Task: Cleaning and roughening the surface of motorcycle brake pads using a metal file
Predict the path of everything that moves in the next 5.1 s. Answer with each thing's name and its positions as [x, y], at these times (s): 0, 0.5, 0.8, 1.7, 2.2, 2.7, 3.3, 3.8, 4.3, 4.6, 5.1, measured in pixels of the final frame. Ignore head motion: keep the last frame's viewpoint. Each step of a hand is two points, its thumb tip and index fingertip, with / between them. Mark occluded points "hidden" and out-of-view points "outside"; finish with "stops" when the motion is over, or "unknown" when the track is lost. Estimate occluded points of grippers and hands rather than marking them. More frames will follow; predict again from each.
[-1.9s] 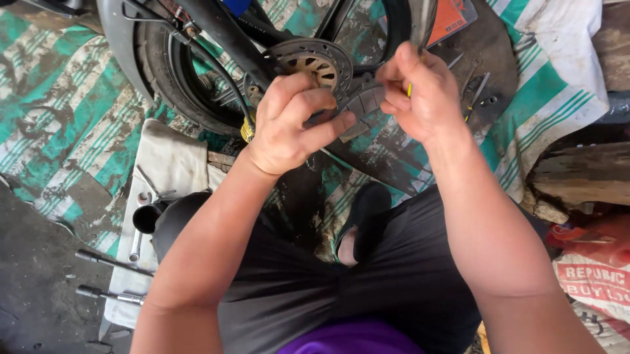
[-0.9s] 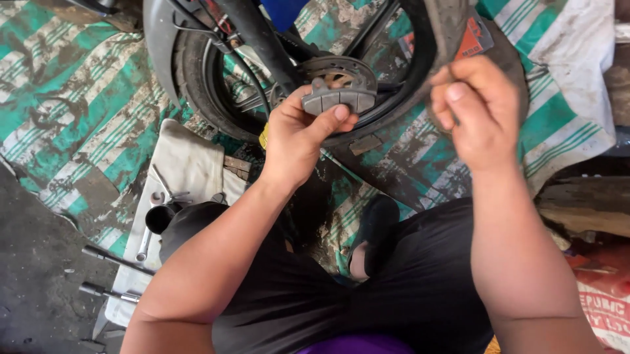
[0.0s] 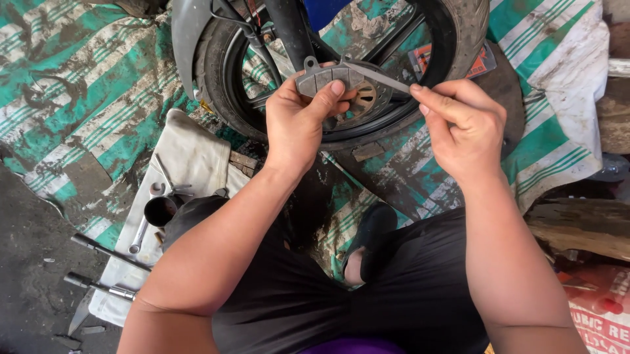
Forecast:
grey brake pad: [329, 79] [330, 80] [330, 79] [341, 90] [351, 97] [358, 103] [358, 104] [358, 103] [363, 109] [362, 106] [354, 114]
metal file with yellow and black handle: [394, 83] [418, 73] [398, 86] [397, 88] [383, 92] [377, 97] [383, 96] [366, 96] [375, 99] [361, 96] [522, 87]
left hand: [338, 87]/[333, 71] [337, 89]/[331, 70] [337, 88]/[332, 69] [348, 93]/[343, 79] [362, 101]/[359, 96] [369, 107]/[366, 96] [368, 108]/[365, 101] [369, 111]/[369, 100] [376, 117]/[375, 105] [367, 114]/[367, 98] [360, 125]/[360, 106]
right hand: [425, 104]/[414, 87] [430, 104]/[435, 89] [429, 105]/[419, 86] [426, 94]/[413, 91] [414, 94]/[400, 93] [412, 94]/[394, 97] [415, 95]/[403, 96] [403, 92]/[387, 94] [412, 92]/[395, 94] [469, 82]/[462, 69] [530, 86]/[529, 66]

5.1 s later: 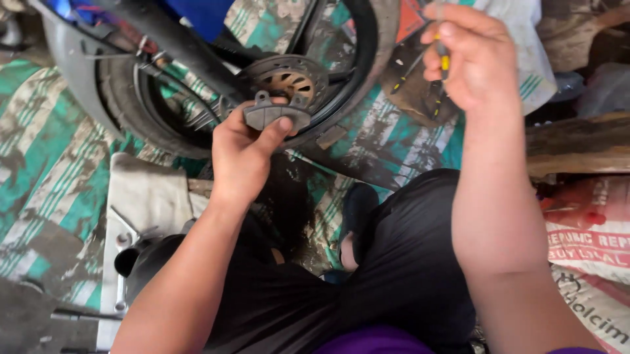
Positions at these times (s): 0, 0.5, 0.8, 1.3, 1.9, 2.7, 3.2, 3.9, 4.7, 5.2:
grey brake pad: [277, 116] [276, 113] [272, 108] [268, 106] [281, 112] [275, 109] [271, 109] [268, 105] [262, 101] [273, 107]
metal file with yellow and black handle: [440, 34] [385, 36] [319, 74] [310, 91] [279, 104] [280, 94] [293, 92] [306, 87] [301, 95] [288, 96]
left hand: [285, 126]/[281, 105] [284, 122]/[280, 100] [281, 117]/[277, 98] [280, 112]/[274, 97] [295, 114]/[293, 104] [284, 115]/[282, 110] [280, 113]/[278, 107] [275, 112]/[271, 99] [277, 109]/[271, 90] [281, 114]/[279, 95]
right hand: [447, 31]/[440, 10] [398, 56]/[380, 54] [351, 87]/[338, 65] [348, 93]/[327, 85] [311, 94]/[292, 98] [318, 97]/[298, 94] [331, 93]/[310, 90] [339, 89]/[324, 85] [335, 97]/[318, 88] [318, 89]/[304, 91]

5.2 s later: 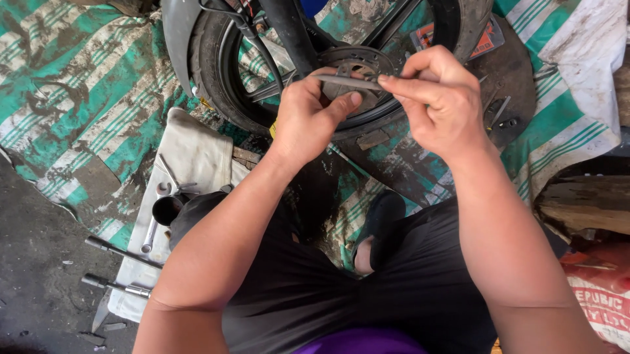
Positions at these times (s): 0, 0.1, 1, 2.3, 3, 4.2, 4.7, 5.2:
grey brake pad: [346, 91] [345, 88] [347, 94] [339, 88] [347, 93] [333, 86] [355, 82] [382, 77]
metal file with yellow and black handle: [364, 85] [370, 83] [364, 87] [369, 84] [359, 85] [377, 83] [359, 79] [367, 70]
left hand: [353, 100]/[355, 82] [351, 97]/[353, 80] [355, 104]/[359, 89] [347, 95]/[342, 85] [356, 99]/[354, 93] [343, 89]/[344, 77] unknown
right hand: [394, 84]/[382, 83] [399, 86]/[388, 81] [392, 92]/[383, 89] [400, 89]/[389, 87] [387, 93]/[379, 87] [399, 89]/[394, 85] [315, 98]/[307, 98] [335, 85]/[330, 80]

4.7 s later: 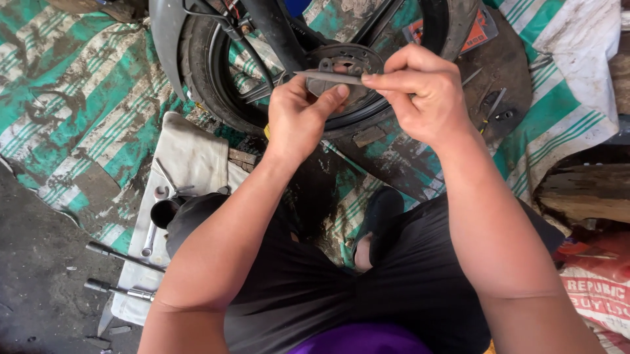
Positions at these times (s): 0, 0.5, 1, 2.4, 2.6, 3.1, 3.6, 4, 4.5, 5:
grey brake pad: [342, 82] [368, 76] hidden [343, 92] [333, 87] [343, 91] [332, 82] [334, 89] [336, 87] [329, 84]
metal file with yellow and black handle: [346, 79] [355, 69] hidden [365, 81] [381, 83] [359, 81] [404, 78] [371, 81] [363, 77] [372, 77]
right hand: [304, 99]/[295, 100] [324, 86]/[317, 81] [344, 67]/[345, 60] [396, 90]/[385, 83] [404, 90]/[396, 84] [389, 87]/[381, 82] [432, 86]/[424, 79] [395, 86]/[389, 81] stops

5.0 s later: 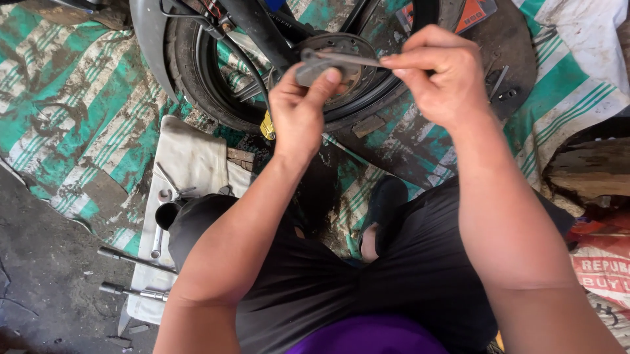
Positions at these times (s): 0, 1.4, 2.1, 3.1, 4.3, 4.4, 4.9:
grey brake pad: [321, 72] [320, 67] [309, 60] [329, 87] hidden hidden hidden
metal file with yellow and black handle: [365, 61] [363, 57] [402, 53] [396, 52] [377, 121] [364, 127] [378, 113]
left hand: [334, 76]/[331, 60] [326, 73]/[324, 55] [312, 68]/[309, 46] [337, 92]/[340, 76] [326, 138]/[334, 132] [329, 137]/[335, 137] [328, 131]/[332, 135]
right hand: [391, 67]/[383, 62] [392, 65]/[383, 59] [429, 61]/[423, 54] [425, 73]/[412, 52] [392, 146]/[385, 130] [383, 149]/[379, 132] [377, 160]/[371, 148]

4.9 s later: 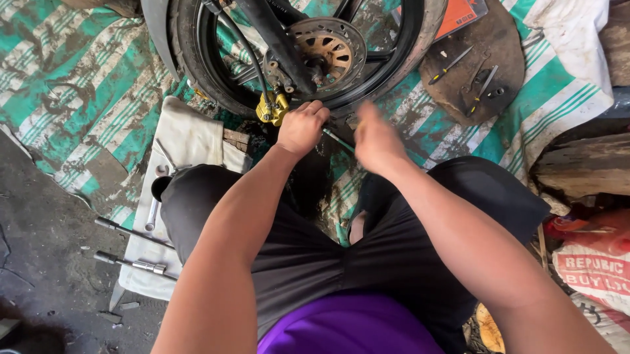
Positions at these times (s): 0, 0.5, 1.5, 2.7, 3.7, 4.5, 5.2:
grey brake pad: hidden hidden [326, 77] [320, 71] [327, 77] [341, 86] [313, 66]
metal file with yellow and black handle: [366, 96] [380, 80] [360, 77] [357, 77] [362, 76] [339, 76] [364, 75]
left hand: [318, 114]/[323, 118] [319, 117]/[322, 120] [324, 81]/[316, 73] [322, 73]/[317, 60] [329, 79]/[324, 66] [344, 90]/[339, 74] [314, 65]/[306, 56]
right hand: [362, 139]/[359, 130] [364, 136]/[364, 123] [385, 96]/[374, 79] [388, 94]/[371, 79] [387, 94]/[378, 81] [368, 86]/[358, 79] [388, 86]/[380, 79]

